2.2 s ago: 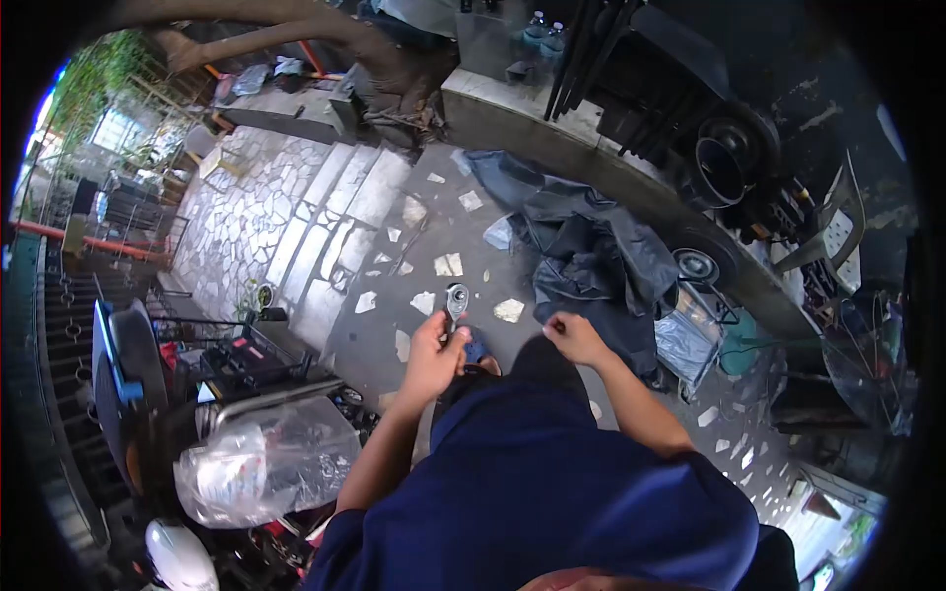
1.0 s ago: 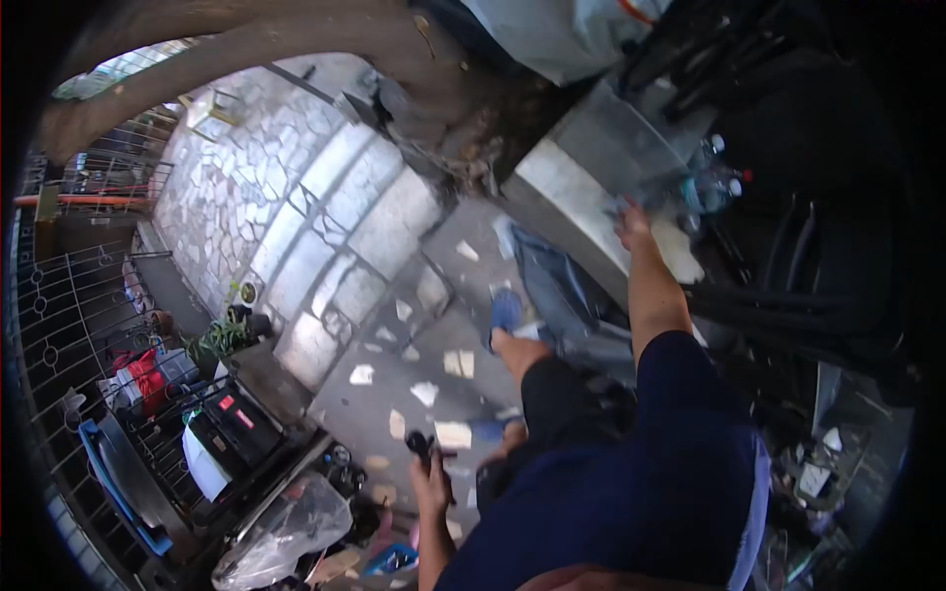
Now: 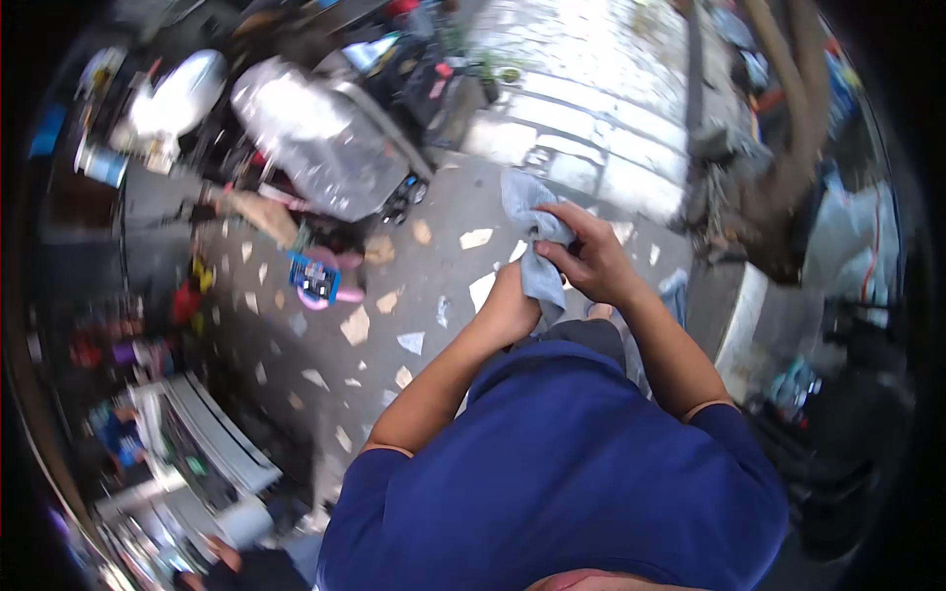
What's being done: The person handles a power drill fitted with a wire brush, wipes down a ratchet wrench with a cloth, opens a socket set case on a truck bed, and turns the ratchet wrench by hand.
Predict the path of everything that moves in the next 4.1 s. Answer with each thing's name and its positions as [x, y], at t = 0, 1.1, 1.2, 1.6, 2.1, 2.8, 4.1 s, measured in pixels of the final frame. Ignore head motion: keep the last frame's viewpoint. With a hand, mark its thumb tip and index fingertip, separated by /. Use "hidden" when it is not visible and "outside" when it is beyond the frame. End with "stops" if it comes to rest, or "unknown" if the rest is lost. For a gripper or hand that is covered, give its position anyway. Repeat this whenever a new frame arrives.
metal ratchet wrench: hidden hidden hidden [215, 422] [173, 432] [140, 402] [133, 408]
light grey cloth: [537, 236] [228, 400] [218, 406] [194, 425] [154, 441] [124, 402] [118, 400]
left hand: [548, 281]/[558, 258] [245, 400]/[257, 397] [238, 407]/[249, 402] [215, 425]/[218, 422] [173, 435]/[177, 433] [139, 403]/[140, 397] [133, 412]/[134, 407]
right hand: [545, 246]/[544, 212] [246, 388]/[233, 394] [234, 400]/[225, 400] [203, 412]/[202, 408] [166, 432]/[158, 428] [132, 392]/[128, 396] [122, 397]/[126, 397]

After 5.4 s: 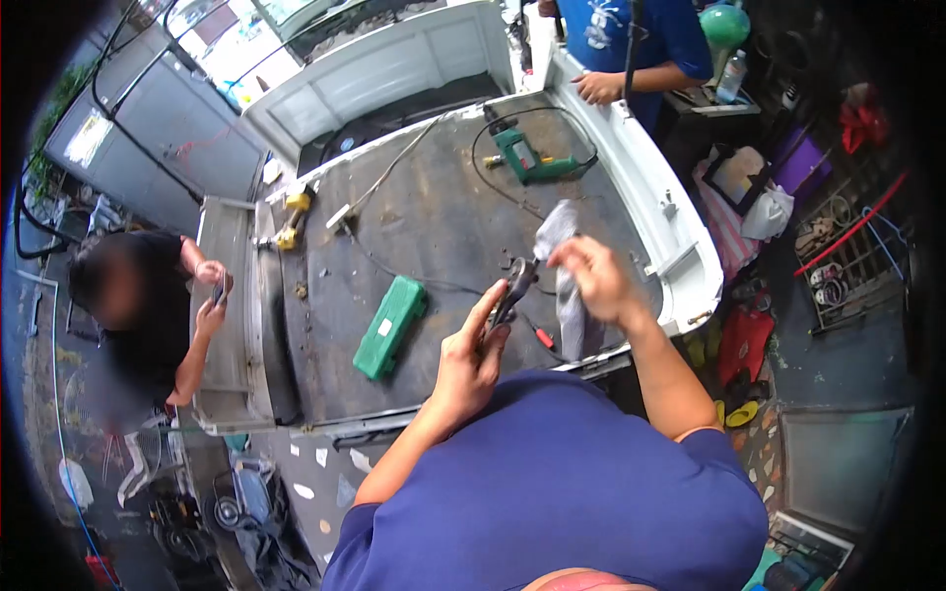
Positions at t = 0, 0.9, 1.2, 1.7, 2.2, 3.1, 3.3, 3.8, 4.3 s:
metal ratchet wrench: [506, 300] [488, 305] [481, 306] [483, 313] [480, 302] [484, 324] [483, 326] [492, 324] [492, 311]
light grey cloth: [566, 273] [519, 258] [528, 241] [520, 336] [512, 259] [505, 277] [523, 343] [517, 297] [517, 282]
left hand: [505, 332]/[496, 282] [483, 335]/[478, 290] [479, 335]/[472, 295] [480, 337]/[469, 306] [481, 333]/[474, 307] [484, 343]/[471, 312] [481, 346]/[468, 314] [494, 337]/[490, 313] [489, 324]/[488, 306]
right hand: [559, 257]/[551, 251] [519, 297]/[519, 287] [513, 294]/[514, 280] [498, 283]/[487, 300] [504, 301]/[511, 293] [502, 321]/[513, 312] [498, 316]/[496, 330] [511, 322]/[517, 320] [510, 316]/[519, 315]

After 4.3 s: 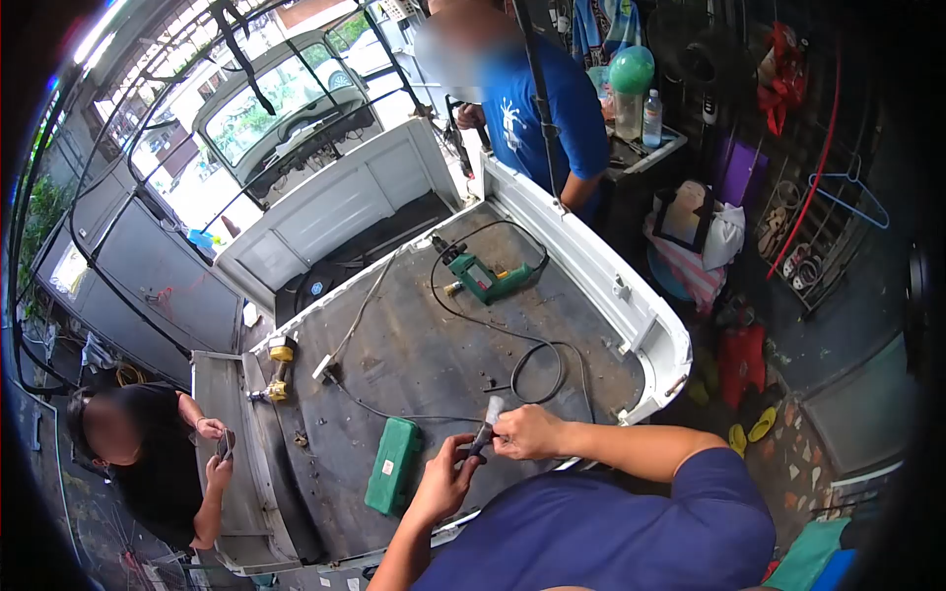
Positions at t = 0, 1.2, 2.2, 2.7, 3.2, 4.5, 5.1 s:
metal ratchet wrench: [476, 446] [541, 457] [517, 490] [477, 519] [477, 478] [446, 412] [528, 354]
light grey cloth: [494, 412] [544, 459] [547, 480] [493, 501] [495, 471] [454, 462] [547, 405]
left hand: [475, 458]/[472, 442] [533, 472]/[524, 456] [521, 491]/[542, 506] [485, 513]/[508, 531] [486, 490]/[483, 464] [468, 435]/[472, 425] [534, 409]/[542, 392]
right hand: [494, 444]/[504, 440] [534, 435]/[528, 435] [526, 453]/[520, 452] [493, 488]/[480, 483] [511, 462]/[487, 430] [461, 443]/[456, 435] [540, 386]/[549, 393]

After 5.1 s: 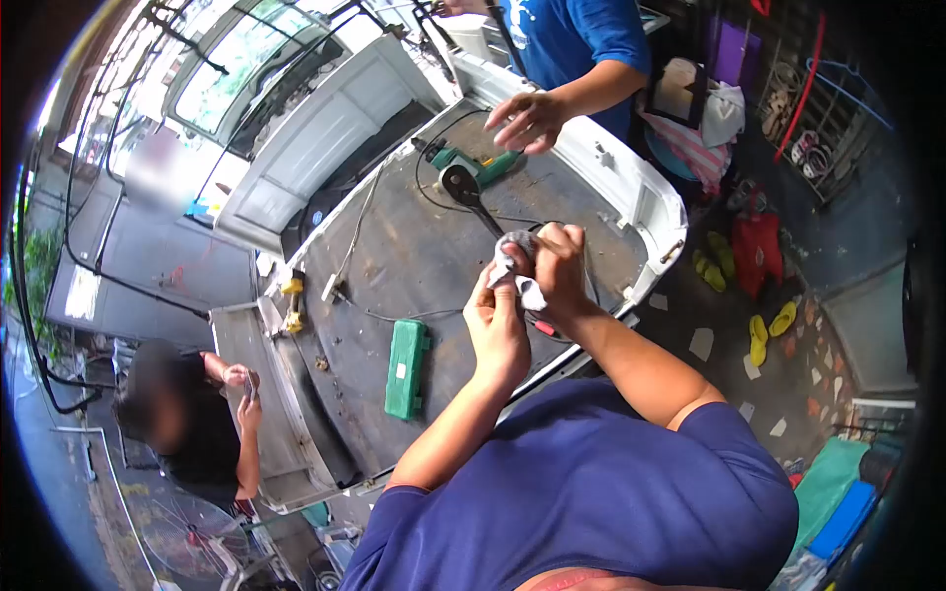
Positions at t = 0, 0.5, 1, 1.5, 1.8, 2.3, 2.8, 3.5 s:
metal ratchet wrench: [483, 216] [540, 182] [540, 2] stops
light grey cloth: [516, 269] [572, 224] [514, 327] [478, 394] [474, 381] [467, 360] [460, 338] [589, 334]
left hand: [503, 274]/[511, 257] [568, 256]/[585, 257] [507, 338]/[516, 327] [453, 378]/[469, 396] [417, 397]/[407, 382] [405, 366]/[388, 362] [456, 350]/[446, 341] [609, 332]/[591, 319]
right hand: [504, 248]/[518, 257] [581, 195]/[565, 208] [525, 358]/[503, 332] [581, 257]/[576, 249] [618, 222]/[628, 217] [641, 204]/[660, 190] [667, 194]/[690, 202] [667, 195]/[690, 203]

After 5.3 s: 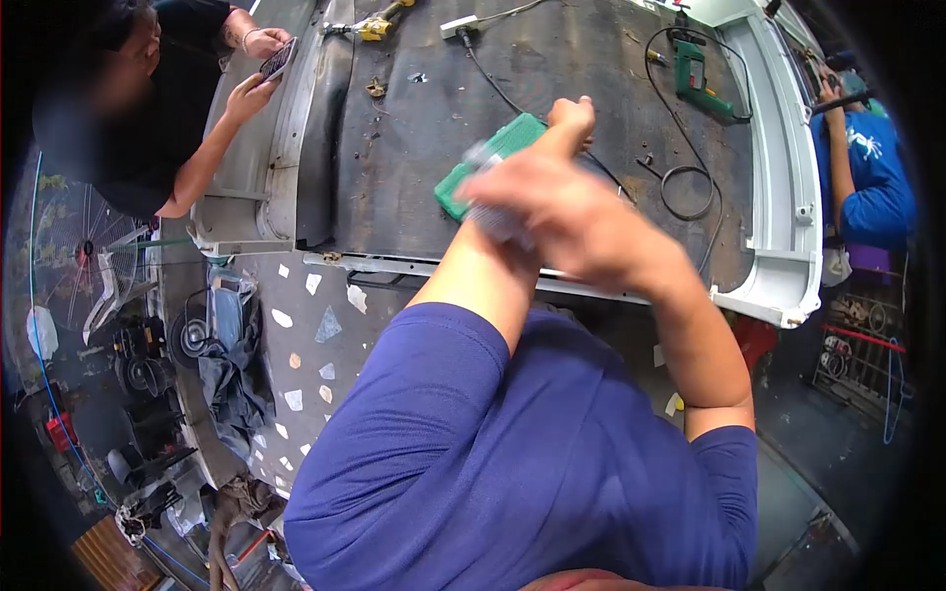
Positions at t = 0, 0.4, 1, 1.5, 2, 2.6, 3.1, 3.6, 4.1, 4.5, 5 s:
light grey cloth: [497, 199] [506, 230] [795, 259] [809, 267] stops
left hand: [587, 99]/[582, 117] [552, 110]/[557, 127] [521, 170]/[509, 138] [511, 183]/[501, 148] unknown
right hand: [536, 225]/[477, 195] [527, 266]/[497, 253] [806, 256]/[805, 242] [800, 263]/[823, 273] [800, 266]/[823, 272] [799, 265]/[821, 271] [799, 267]/[817, 272] [808, 276]/[813, 277] stops

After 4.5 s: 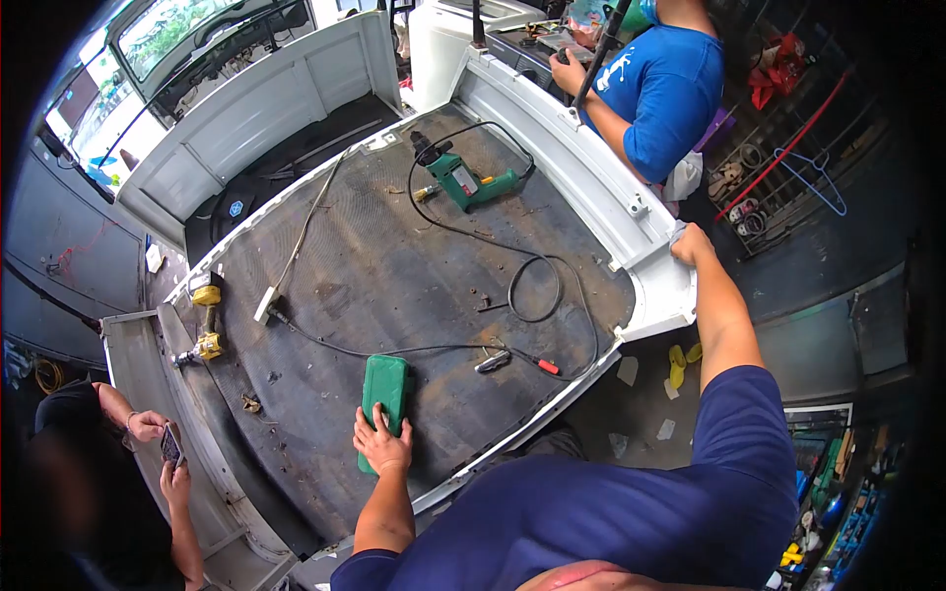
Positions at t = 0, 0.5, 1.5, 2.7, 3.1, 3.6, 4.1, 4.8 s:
light grey cloth: [677, 232] [678, 233] [679, 233] [677, 232] [677, 235] [664, 239] [572, 315] [572, 315]
red-handled screwdriver: [542, 363] [542, 363] [542, 363] [542, 363] [542, 363] [542, 363] [538, 360] [592, 283]
left hand: [404, 423]/[376, 405] [404, 423]/[375, 405] [405, 424]/[376, 406] [405, 424]/[376, 406] [404, 423]/[376, 406] [403, 421]/[375, 403] [476, 428]/[447, 420] [468, 445]/[411, 439]
right hand: [679, 248]/[682, 240] [677, 251]/[680, 241] [673, 251]/[675, 242] [674, 253]/[679, 243] [674, 254]/[679, 242] [656, 255]/[660, 228] [539, 365]/[538, 350] [592, 278]/[587, 284]

